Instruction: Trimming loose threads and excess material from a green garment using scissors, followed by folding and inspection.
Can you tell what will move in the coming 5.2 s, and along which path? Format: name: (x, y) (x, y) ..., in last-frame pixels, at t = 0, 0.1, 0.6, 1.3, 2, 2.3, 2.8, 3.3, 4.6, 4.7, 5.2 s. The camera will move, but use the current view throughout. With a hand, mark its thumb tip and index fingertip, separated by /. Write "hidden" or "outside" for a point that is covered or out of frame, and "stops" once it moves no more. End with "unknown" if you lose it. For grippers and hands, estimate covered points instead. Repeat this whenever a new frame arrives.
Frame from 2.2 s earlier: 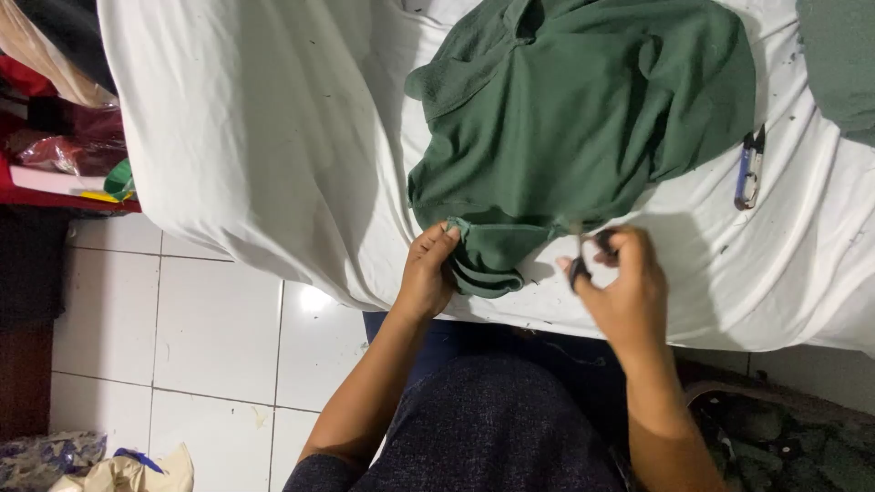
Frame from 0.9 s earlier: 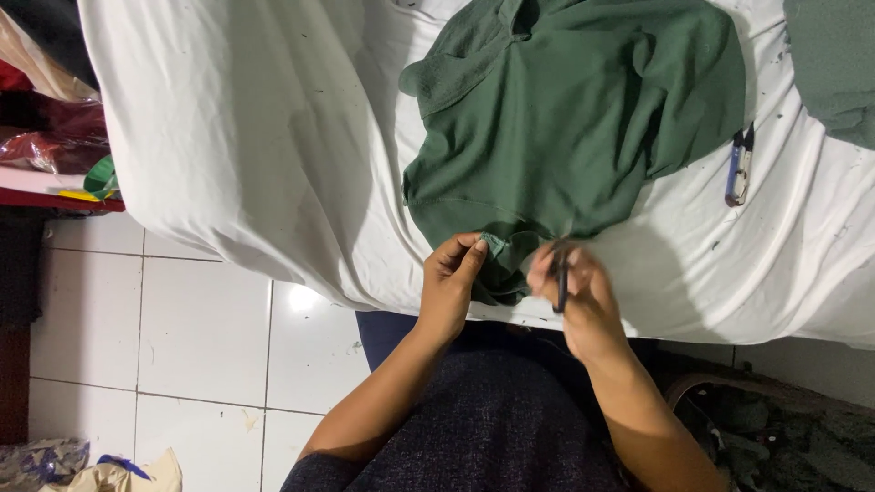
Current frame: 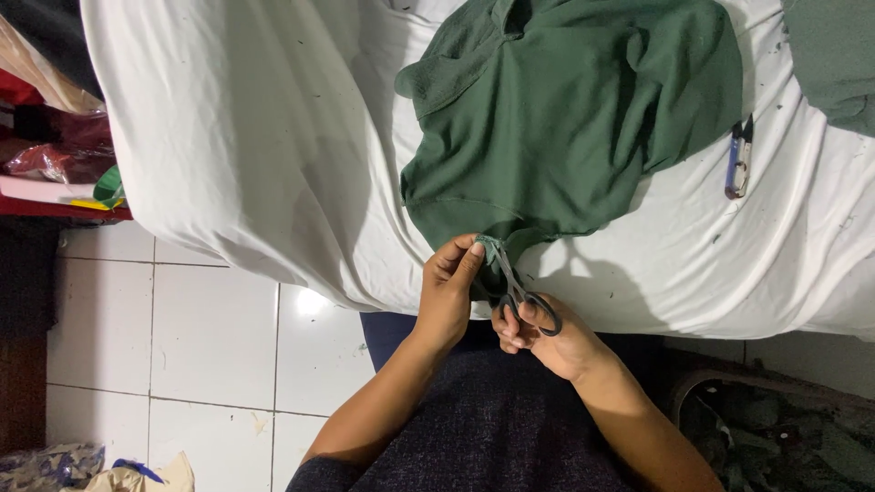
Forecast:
black-handled scissors: (515, 288) (516, 289) (513, 291) (523, 284) (499, 291) (494, 287) (491, 284) (491, 279) (488, 277) (496, 275) (503, 284)
left hand: (476, 244)/(486, 241) (475, 245)/(485, 243) (475, 245)/(483, 240) (474, 249)/(480, 235) (449, 235)/(456, 236) (464, 231)/(470, 236) (452, 245)/(455, 249) (453, 235)/(457, 239) (449, 243)/(451, 250) (447, 246)/(448, 251) (424, 255)/(426, 261)
right hand: (515, 301)/(509, 332) (516, 301)/(509, 333) (520, 299)/(512, 335) (528, 296)/(520, 329) (503, 298)/(502, 334) (498, 289)/(495, 327) (499, 282)/(495, 323) (495, 287)/(497, 322) (497, 278)/(499, 316) (505, 277)/(503, 315) (504, 290)/(503, 320)

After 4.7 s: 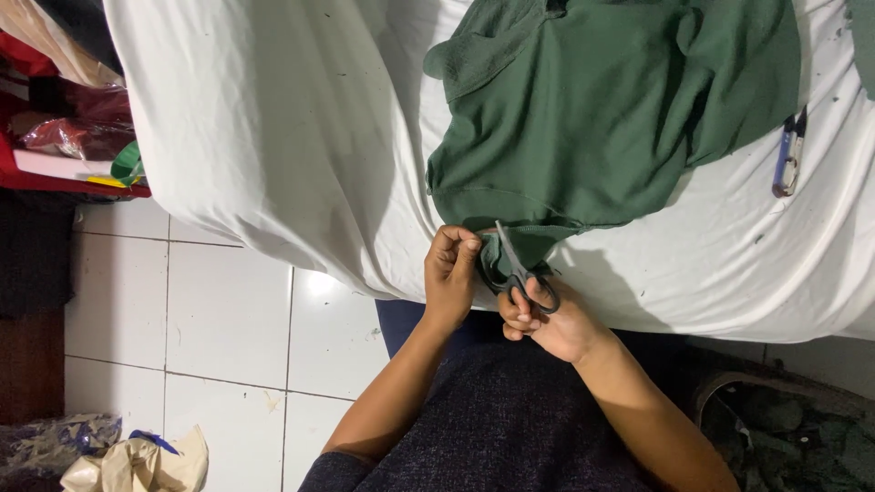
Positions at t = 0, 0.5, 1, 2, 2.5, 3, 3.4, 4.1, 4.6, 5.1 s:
black-handled scissors: (520, 269) (527, 279) (495, 290) (489, 283) (588, 251) (581, 261) (534, 273) (540, 279) (541, 280) (547, 277)
left hand: (470, 238)/(471, 242) (446, 246)/(448, 253) (453, 245)/(457, 250) (454, 248)/(457, 256) (468, 261)/(458, 255) (473, 232)/(476, 234) (484, 238)/(489, 246) (490, 242)/(497, 250) (491, 244)/(497, 252) (476, 242)/(484, 249)
right hand: (529, 272)/(525, 311) (529, 286)/(526, 316) (495, 298)/(501, 332) (478, 296)/(500, 312) (563, 271)/(568, 284) (549, 278)/(564, 280) (539, 294)/(566, 277) (539, 289)/(566, 287) (539, 293)/(564, 289) (523, 294)/(539, 298)

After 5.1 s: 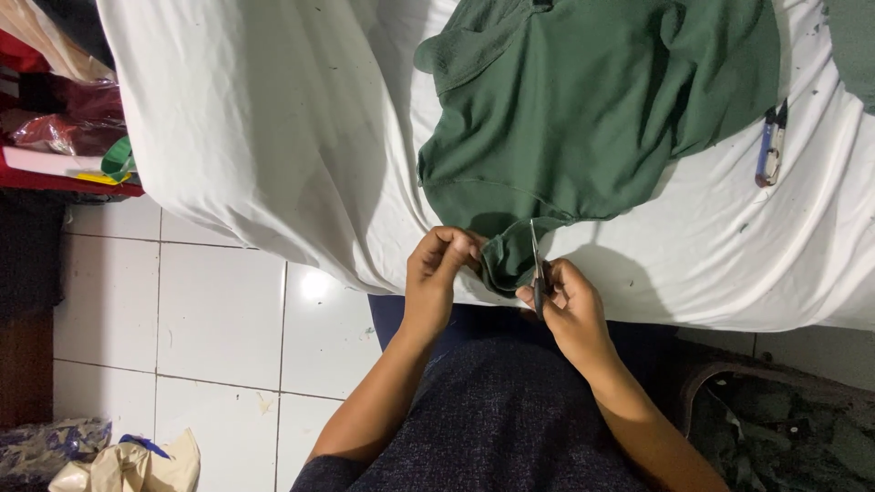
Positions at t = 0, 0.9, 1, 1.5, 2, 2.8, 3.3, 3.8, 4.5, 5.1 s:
green polo shirt: (584, 101) (582, 94) (582, 94) (584, 96) (588, 109) (587, 123) (585, 126) (584, 122) (591, 106) (591, 111)
black-handled scissors: (539, 271) (586, 194) (593, 192) (630, 179) (700, 238) (635, 202) (506, 268) (514, 266) (638, 262) (559, 249)
left hand: (468, 234)/(476, 241) (442, 203)/(449, 206) (439, 197)/(445, 200) (486, 262)/(478, 238) (477, 267)/(481, 247) (463, 245)/(448, 197) (448, 248)/(448, 204) (445, 246)/(444, 204) (489, 205)/(471, 179) (504, 209)/(492, 192)
right hand: (515, 287)/(531, 291) (578, 204)/(601, 188) (576, 197)/(608, 183) (604, 174)/(642, 158) (663, 224)/(712, 226) (610, 214)/(650, 199) (499, 262)/(512, 254) (503, 263)/(518, 259) (596, 260)/(620, 255) (540, 271)/(580, 270)

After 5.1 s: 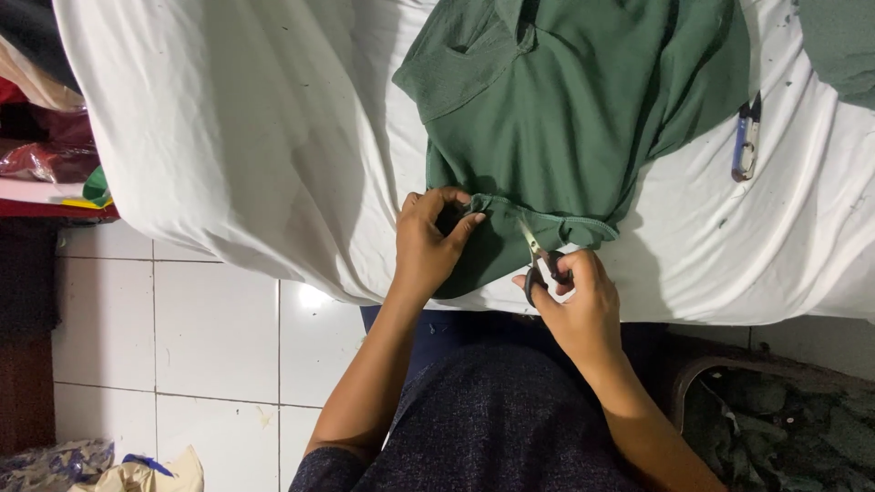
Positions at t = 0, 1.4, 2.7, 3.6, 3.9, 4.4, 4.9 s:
black-handled scissors: (537, 254) (506, 227) (515, 235) (539, 248) (522, 242) (530, 244) (556, 226)
left hand: (480, 217)/(467, 201) (471, 241)/(466, 242) (473, 254)/(481, 262) (485, 257)/(472, 262) (487, 259)/(472, 264) (491, 264)/(478, 267) (420, 272)/(397, 248)
right hand: (520, 277)/(559, 275) (490, 243)/(515, 247) (494, 250)/(521, 253) (512, 248)/(540, 260) (506, 251)/(537, 259) (504, 257)/(534, 261) (528, 240)/(551, 247)

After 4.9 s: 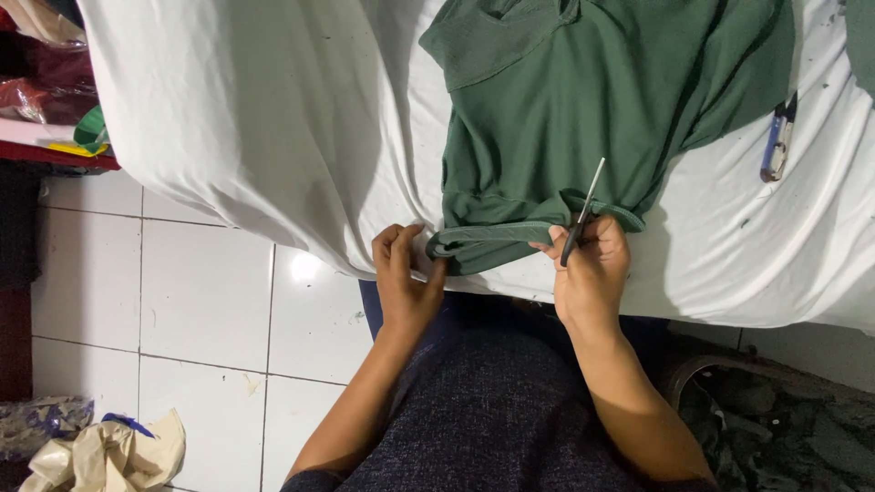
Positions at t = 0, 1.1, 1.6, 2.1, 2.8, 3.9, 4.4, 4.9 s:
green polo shirt: (588, 107) (589, 105) (593, 103) (590, 100) (592, 99) (605, 99) (595, 102) (588, 116)
black-handled scissors: (582, 216) (606, 208) (614, 202) (618, 199) (663, 231) (676, 235) (660, 234) (638, 182)
left hand: (435, 253)/(415, 226) (439, 240)/(463, 238) (457, 260)/(460, 248) (450, 238)/(436, 222) (392, 187)/(376, 181) (489, 256)/(500, 259) (484, 250)/(470, 260) (490, 299)/(492, 309)
right hand: (551, 228)/(575, 237) (579, 217)/(609, 230) (585, 215)/(613, 226) (589, 210)/(615, 224) (659, 214)/(669, 226) (663, 225)/(670, 229) (645, 223)/(662, 224) (591, 184)/(643, 184)

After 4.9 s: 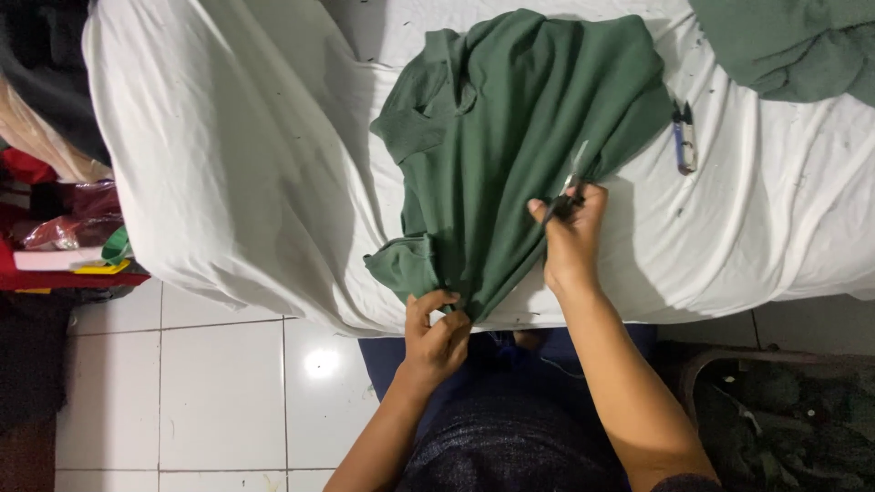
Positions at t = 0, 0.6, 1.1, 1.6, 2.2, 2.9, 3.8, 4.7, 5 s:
green polo shirt: (506, 144) (504, 141) (499, 137) (507, 153) (526, 145) (525, 146) (502, 154) (508, 167) (493, 168)
black-handled scissors: (567, 189) (602, 207) (576, 204) (673, 198) (673, 193) (643, 220) (486, 304) (673, 208) (619, 207)
left hand: (464, 313)/(466, 321) (397, 248)/(384, 248) (386, 227)/(381, 238) (377, 225)/(371, 232) (398, 205)/(400, 183) (371, 200)/(373, 188) (474, 263)/(491, 280) (415, 241)/(418, 222) (408, 229)/(405, 207)
right hand: (530, 199)/(572, 189) (563, 197)/(611, 186) (564, 215)/(590, 183) (630, 206)/(682, 174) (656, 203)/(701, 180) (659, 236)/(683, 215) (486, 284)/(497, 286) (625, 192)/(677, 192) (579, 207)/(621, 188)

